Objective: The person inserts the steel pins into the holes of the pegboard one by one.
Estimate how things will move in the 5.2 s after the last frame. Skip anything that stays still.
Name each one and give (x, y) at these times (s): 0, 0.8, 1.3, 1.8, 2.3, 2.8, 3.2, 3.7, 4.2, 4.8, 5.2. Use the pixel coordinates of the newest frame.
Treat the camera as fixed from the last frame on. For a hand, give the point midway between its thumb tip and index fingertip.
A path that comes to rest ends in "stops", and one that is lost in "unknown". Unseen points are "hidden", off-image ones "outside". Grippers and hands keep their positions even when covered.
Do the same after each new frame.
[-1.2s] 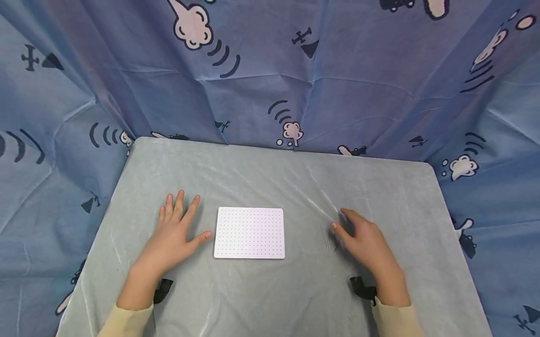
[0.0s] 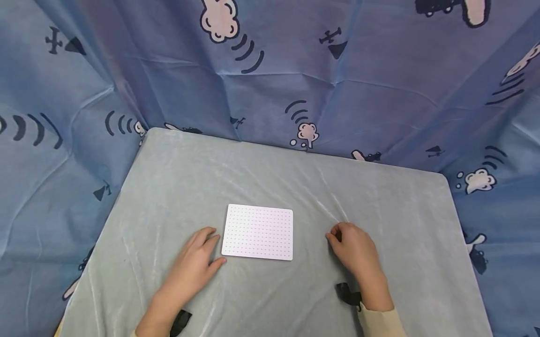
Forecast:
steel pin: hidden (327, 238) (343, 223) (320, 211) (278, 217) (264, 224) stops
right hand: (339, 237) (343, 239) (354, 223) (330, 210) (290, 217) (275, 224) (273, 224) (273, 224) (273, 222) (292, 221) (330, 223)

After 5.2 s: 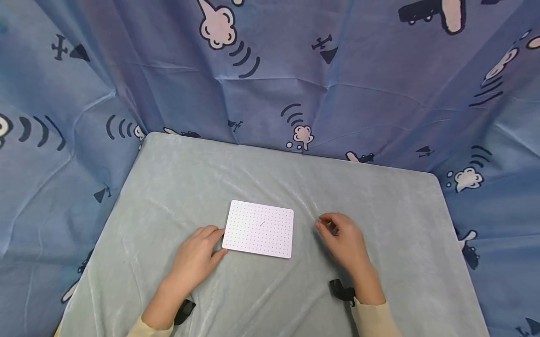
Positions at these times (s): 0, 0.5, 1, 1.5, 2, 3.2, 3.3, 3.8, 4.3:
steel pin: hidden hidden hidden (335, 234) (337, 234) (321, 214) (314, 213) (275, 221) (267, 224)
right hand: (326, 222) (346, 236) (345, 240) (346, 240) (348, 239) (331, 217) (324, 216) (288, 224) (278, 227)

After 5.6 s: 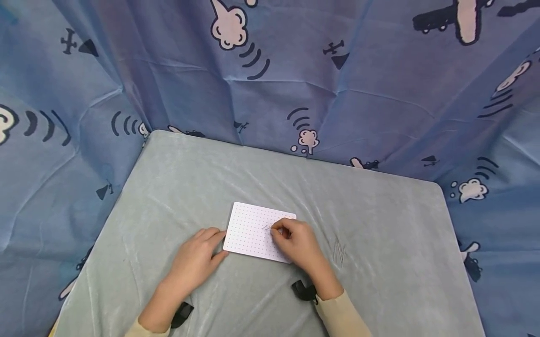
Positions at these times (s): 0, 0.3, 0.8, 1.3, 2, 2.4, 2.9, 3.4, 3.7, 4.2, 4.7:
steel pin: hidden hidden hidden hidden (337, 243) (340, 244) (339, 238) (312, 225) (290, 223) (275, 227) (273, 227)
right hand: (282, 231) (312, 229) (348, 240) (346, 243) (349, 246) (351, 244) (350, 240) (322, 225) (303, 224) (289, 229) (288, 229)

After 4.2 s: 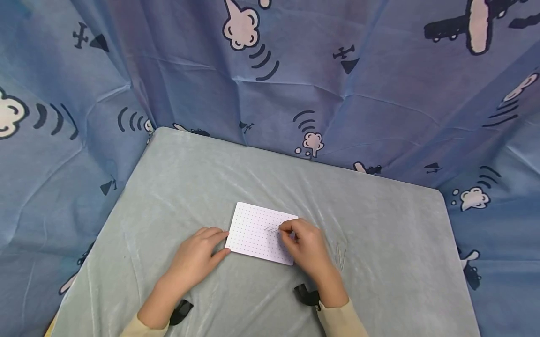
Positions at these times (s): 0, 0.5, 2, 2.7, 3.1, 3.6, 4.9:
right hand: (292, 231) (291, 231) (320, 226) (350, 247) (351, 254) (351, 254) (346, 240)

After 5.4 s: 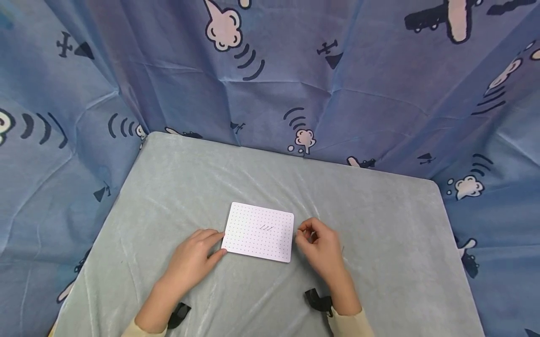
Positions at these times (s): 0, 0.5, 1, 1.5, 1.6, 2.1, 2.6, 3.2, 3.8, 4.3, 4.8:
steel pin: (297, 231) (278, 227) (276, 228) stops
right hand: (309, 233) (289, 230) (287, 231) (285, 232) (285, 232) (284, 231) (308, 224) (360, 247) (352, 252) stops

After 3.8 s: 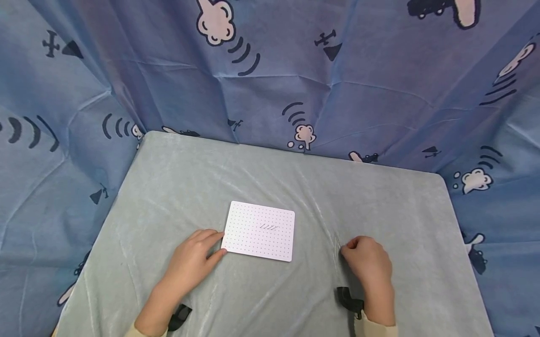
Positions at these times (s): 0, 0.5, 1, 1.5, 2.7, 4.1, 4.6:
steel pin: hidden hidden (337, 247) (341, 249) (304, 226) (279, 227) (279, 228)
right hand: (355, 251) (355, 253) (355, 254) (356, 251) (315, 229) (292, 231) (292, 232)

